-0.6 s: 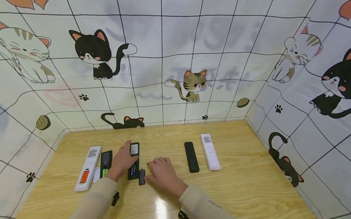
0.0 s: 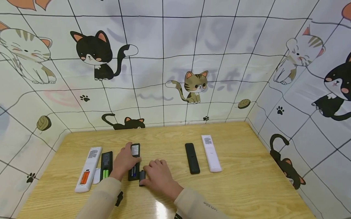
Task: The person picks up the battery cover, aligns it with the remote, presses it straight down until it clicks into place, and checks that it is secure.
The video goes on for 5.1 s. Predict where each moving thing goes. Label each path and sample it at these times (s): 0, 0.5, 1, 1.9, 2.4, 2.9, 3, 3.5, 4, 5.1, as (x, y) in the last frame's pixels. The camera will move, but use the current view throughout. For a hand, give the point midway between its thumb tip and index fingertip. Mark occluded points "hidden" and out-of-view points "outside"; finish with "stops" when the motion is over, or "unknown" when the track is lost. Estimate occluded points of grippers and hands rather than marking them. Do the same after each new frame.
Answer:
black remote with white label: (134, 162) (135, 162) (135, 162) (135, 161) (136, 160) (143, 157) (146, 157) (161, 157) (167, 156) (167, 155)
black battery cover: (142, 178) (142, 177) (142, 177) (144, 178) (145, 179) (153, 175) (156, 174) (167, 172) (172, 169) (167, 166)
left hand: (137, 150) (137, 151) (137, 151) (136, 153) (138, 152) (144, 148) (147, 147) (162, 147) (169, 147) (169, 148)
right hand: (144, 176) (143, 177) (144, 177) (144, 177) (144, 176) (153, 171) (156, 170) (168, 169) (173, 166) (169, 167)

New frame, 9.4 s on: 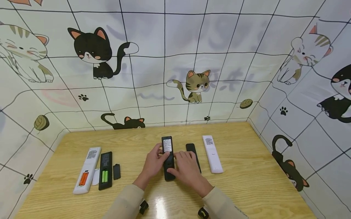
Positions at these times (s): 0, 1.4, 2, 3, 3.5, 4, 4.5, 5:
black remote with white label: (168, 158) (176, 158) stops
black battery cover: (169, 170) (177, 168) stops
left hand: (170, 148) (176, 148) (175, 148) (168, 148) (154, 152) (143, 154) (127, 155) (107, 157)
right hand: (173, 162) (200, 151) (199, 153) (191, 157) (178, 162) (171, 164) (164, 169) (148, 171)

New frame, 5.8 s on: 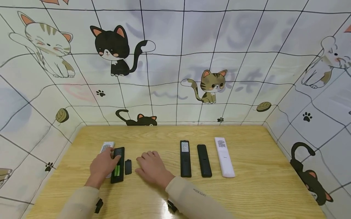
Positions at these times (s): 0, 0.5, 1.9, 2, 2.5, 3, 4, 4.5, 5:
black remote with green batteries: (118, 165) (119, 164) (118, 164) (118, 164) (119, 164) (121, 163) (128, 160) (141, 159) (155, 159)
black battery cover: (128, 167) (128, 167) (131, 167) (131, 166) (133, 166) (134, 166) (142, 167) (151, 166) (164, 166)
left hand: (118, 154) (118, 152) (120, 152) (121, 152) (120, 152) (122, 152) (130, 147) (143, 144) (157, 144)
right hand: (138, 164) (134, 165) (131, 166) (131, 166) (134, 164) (135, 163) (143, 163) (151, 163) (165, 162)

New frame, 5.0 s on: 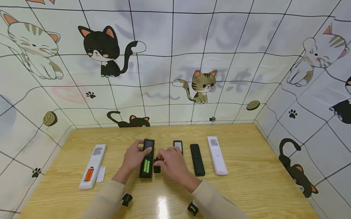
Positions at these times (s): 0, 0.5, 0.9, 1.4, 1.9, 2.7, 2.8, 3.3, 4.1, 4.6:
black remote with green batteries: (147, 159) (158, 159) (163, 160) stops
black battery cover: (157, 166) (167, 167) (172, 168) (167, 169) stops
left hand: (150, 144) (160, 146) (165, 148) (167, 148) stops
right hand: (158, 162) (167, 162) (172, 163) (169, 165) (166, 166) (166, 166) (167, 166) (167, 166) (168, 161) (169, 159)

